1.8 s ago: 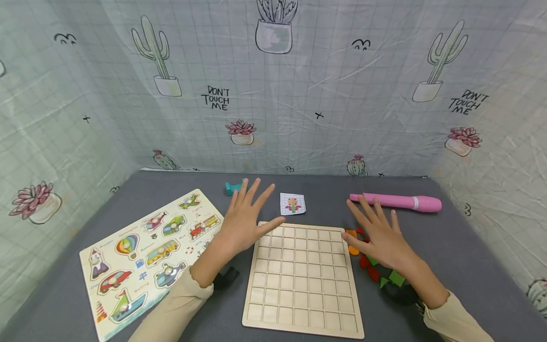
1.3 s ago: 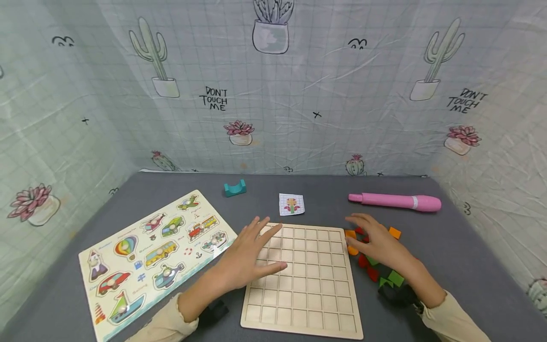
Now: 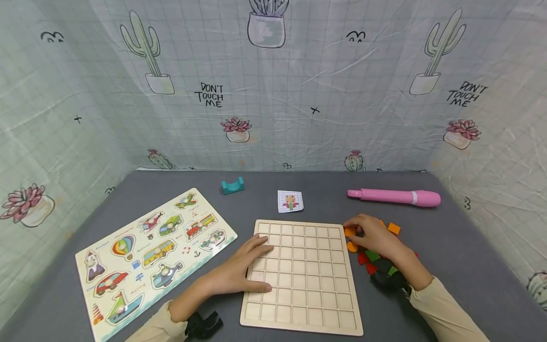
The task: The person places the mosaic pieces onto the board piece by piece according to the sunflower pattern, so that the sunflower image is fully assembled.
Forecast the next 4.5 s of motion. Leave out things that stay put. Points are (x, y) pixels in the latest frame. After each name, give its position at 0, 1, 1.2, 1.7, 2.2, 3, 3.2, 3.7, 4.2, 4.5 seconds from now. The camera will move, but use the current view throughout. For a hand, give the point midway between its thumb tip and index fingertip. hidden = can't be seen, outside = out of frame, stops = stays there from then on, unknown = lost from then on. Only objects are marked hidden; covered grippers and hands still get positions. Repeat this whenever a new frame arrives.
orange square tile: (350, 231) (339, 229) (330, 229) (307, 236) (300, 240) stops
right hand: (345, 234) (332, 231) (325, 231) (302, 239) (297, 244) (301, 240) (309, 237) (333, 231) (349, 227) (354, 228)

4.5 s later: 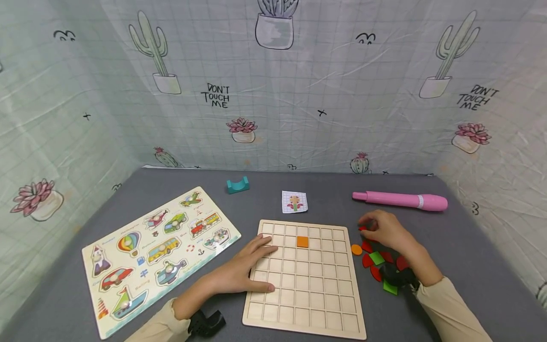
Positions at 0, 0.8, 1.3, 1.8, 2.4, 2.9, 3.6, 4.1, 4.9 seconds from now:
red triangle tile: (363, 229) (360, 230) (344, 234) (325, 240) (315, 243) stops
right hand: (359, 231) (355, 234) (341, 239) (320, 244) (311, 246) (310, 247) (325, 245) (348, 241) (369, 242)

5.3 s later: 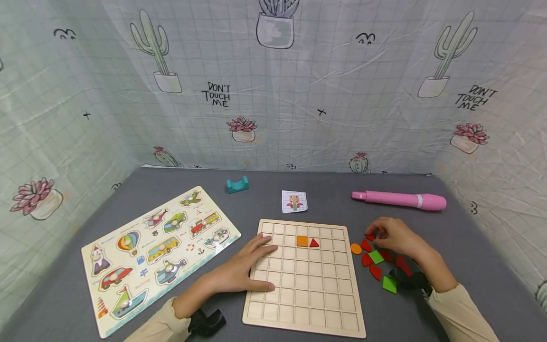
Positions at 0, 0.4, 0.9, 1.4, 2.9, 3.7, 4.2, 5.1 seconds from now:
red triangle tile: (370, 237) (364, 232) (341, 233) (313, 239) (290, 240) stops
right hand: (369, 240) (363, 236) (338, 237) (312, 243) (289, 244) (310, 241) (334, 243) (352, 252)

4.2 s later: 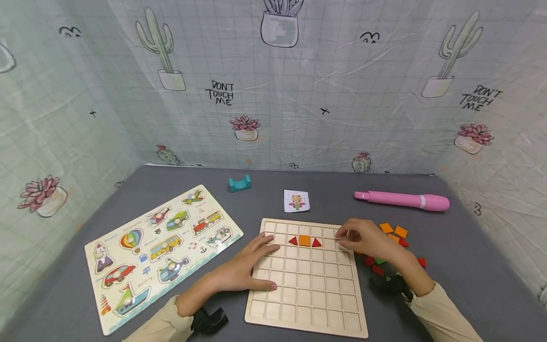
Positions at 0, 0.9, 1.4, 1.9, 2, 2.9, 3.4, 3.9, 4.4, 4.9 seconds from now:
orange round tile: hidden (358, 248) (359, 248) (345, 247) (339, 248) (307, 255) stops
right hand: (336, 243) (354, 251) (354, 250) (341, 251) (335, 252) (305, 259) (302, 257) (308, 253) (334, 244) (356, 236)

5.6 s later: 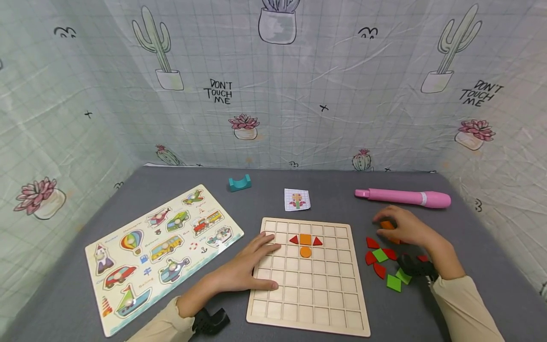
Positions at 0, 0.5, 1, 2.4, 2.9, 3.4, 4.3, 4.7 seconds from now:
orange square tile: (386, 225) (384, 227) (378, 229) (328, 255) (321, 254) stops
right hand: (373, 230) (376, 231) (373, 232) (325, 260) (321, 258) (318, 259) (357, 236) (379, 232)

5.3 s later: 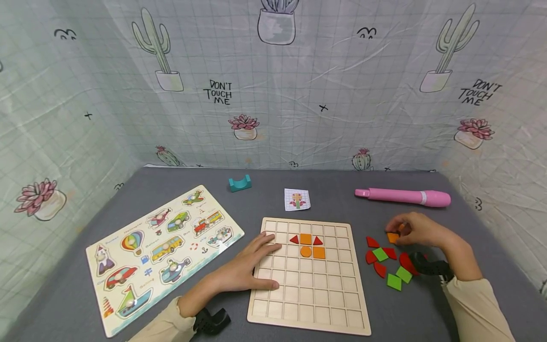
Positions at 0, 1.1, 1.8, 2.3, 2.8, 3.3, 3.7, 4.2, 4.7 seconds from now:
orange square tile: (393, 237) (379, 234) (358, 233) (329, 242) (306, 247) (295, 250) stops
right hand: (389, 240) (373, 237) (352, 238) (324, 246) (301, 251) (290, 255) (290, 254) (291, 253) (311, 247)

